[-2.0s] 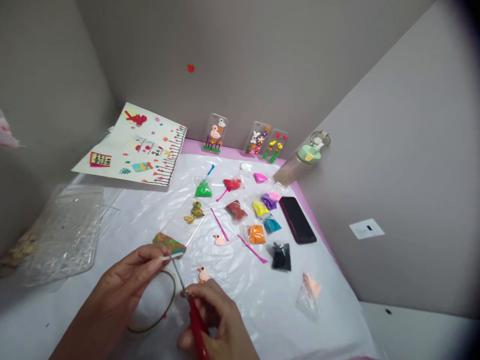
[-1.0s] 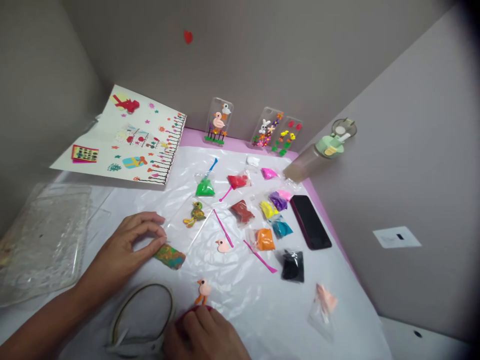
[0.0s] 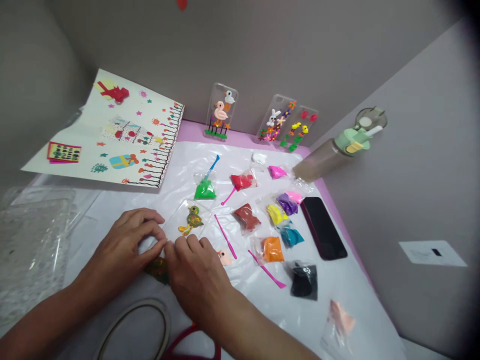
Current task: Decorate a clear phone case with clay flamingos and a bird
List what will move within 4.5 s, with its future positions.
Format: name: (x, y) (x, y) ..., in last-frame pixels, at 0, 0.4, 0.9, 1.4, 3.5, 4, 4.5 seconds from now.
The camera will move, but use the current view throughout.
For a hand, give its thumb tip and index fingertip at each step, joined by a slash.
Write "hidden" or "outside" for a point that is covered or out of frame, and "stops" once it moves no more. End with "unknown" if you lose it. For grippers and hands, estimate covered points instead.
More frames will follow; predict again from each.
red-handled scissors: (174, 351) (174, 351) (174, 351) (174, 351) outside outside outside
left hand: (163, 238)/(161, 243) (154, 233)/(146, 238) (161, 237)/(162, 239) (163, 239)/(165, 243) unknown
right hand: (176, 260)/(168, 257) (178, 258)/(169, 255) (180, 260)/(175, 261) (180, 260)/(173, 260) outside outside outside

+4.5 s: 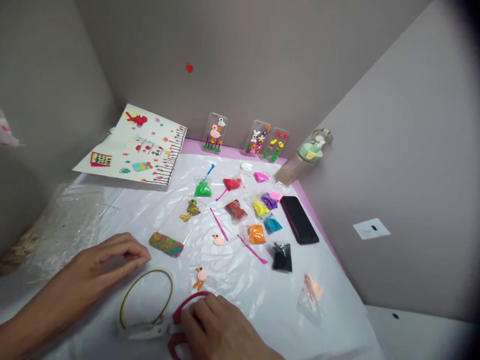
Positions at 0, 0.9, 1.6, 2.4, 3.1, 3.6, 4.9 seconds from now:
red-handled scissors: (169, 328) (179, 321) stops
clear phone case with green clay bird: (181, 224) (181, 224) (181, 224) (181, 224) (181, 229) (186, 215) (196, 218)
small strip of white tape: hidden (185, 229) (183, 231) hidden hidden (189, 218) (195, 227)
left hand: (148, 259)/(145, 267) (184, 228)/(184, 232) (180, 231)/(184, 231) (178, 228)/(181, 233) (171, 236)/(165, 212) (173, 212)/(162, 195) (186, 224)/(193, 228)
right hand: (179, 337)/(184, 328) (195, 244)/(192, 240) (193, 242)/(187, 240) (192, 244)/(187, 241) (193, 244)/(192, 243) (199, 230)/(200, 224) (194, 230)/(192, 233)

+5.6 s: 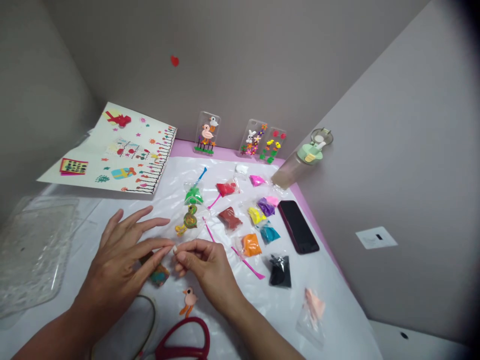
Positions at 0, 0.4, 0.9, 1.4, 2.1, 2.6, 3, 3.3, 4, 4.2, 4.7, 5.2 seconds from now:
clear phone case with green clay bird: (177, 237) (176, 239) (172, 243) (175, 245) (171, 240) (171, 241) (169, 242) (166, 243) (157, 248) stops
pink clay flamingo with orange legs: (189, 300) (189, 300) (189, 300) (189, 300) (189, 300) (189, 300) (189, 300) (189, 300) (189, 300) (186, 300) (177, 302) (159, 286)
left hand: (163, 247)/(174, 248) (166, 248)/(172, 253) (166, 248)/(161, 217) (170, 248)/(165, 220) (161, 248)/(160, 241) (163, 250)/(170, 252) (162, 250)/(168, 251) (158, 246)/(159, 250) (119, 259)/(117, 262) (122, 287)/(128, 292) (135, 290)/(146, 285) (158, 298)/(152, 300)
right hand: (172, 253)/(172, 256) (171, 254)/(171, 258) (175, 257)/(175, 261) (181, 259)/(177, 261) (180, 257)/(177, 254) (172, 257)/(171, 257) (171, 257)/(170, 257) (173, 256)/(171, 259) (196, 287)/(191, 293) (191, 307)/(192, 306) (178, 300)/(186, 298) (155, 284)/(172, 280)

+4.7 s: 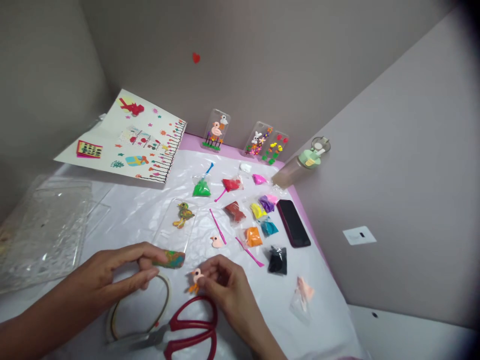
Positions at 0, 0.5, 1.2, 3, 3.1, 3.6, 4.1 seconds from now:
pink clay flamingo with orange legs: (197, 278) (183, 262) (181, 249) (194, 249) (197, 255) (208, 251) (208, 251)
left hand: (158, 267)/(165, 264) (177, 275)/(171, 277) (175, 255)/(169, 238) (138, 264)/(152, 261) (132, 259)/(142, 258) (135, 289)/(137, 288) (141, 282)/(142, 283)
right hand: (194, 278)/(200, 277) (181, 260)/(190, 260) (179, 244)/(186, 246) (195, 248)/(199, 248) (199, 253)/(202, 253) (222, 257)/(224, 264) (161, 314)/(159, 292)

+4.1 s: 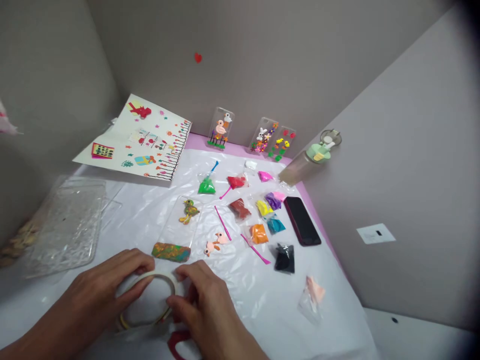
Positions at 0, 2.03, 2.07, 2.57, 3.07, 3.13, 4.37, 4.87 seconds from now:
red-handled scissors: (174, 343) (174, 343) (174, 343) (173, 309) (228, 319) (223, 318) (219, 310) (236, 248)
roll of double-sided tape: (146, 300) (179, 264) (179, 265) (165, 283) (151, 301) (156, 307) (176, 318) (186, 343)
right hand: (168, 304)/(165, 283) (177, 291)/(172, 300) (176, 292)/(171, 301) (180, 325)/(178, 308) (227, 347)/(216, 297) (224, 348)/(216, 297) (215, 319)/(207, 315) (173, 330)/(192, 342)

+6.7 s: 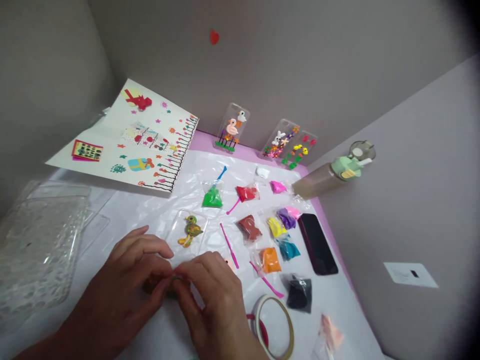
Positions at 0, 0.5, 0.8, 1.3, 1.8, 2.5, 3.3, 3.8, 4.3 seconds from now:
clear phone case with green clay bird: (182, 245) (182, 245) (182, 245) (182, 245) (182, 245) (180, 248) (175, 253) (177, 248) (204, 244)
right hand: (176, 282)/(169, 284) (183, 286)/(175, 291) (162, 314)/(169, 305) (226, 255)/(209, 246) (203, 267)/(193, 268) (190, 279)/(184, 275) (187, 274)/(184, 278) (205, 273)/(204, 259) (204, 275)/(207, 277)

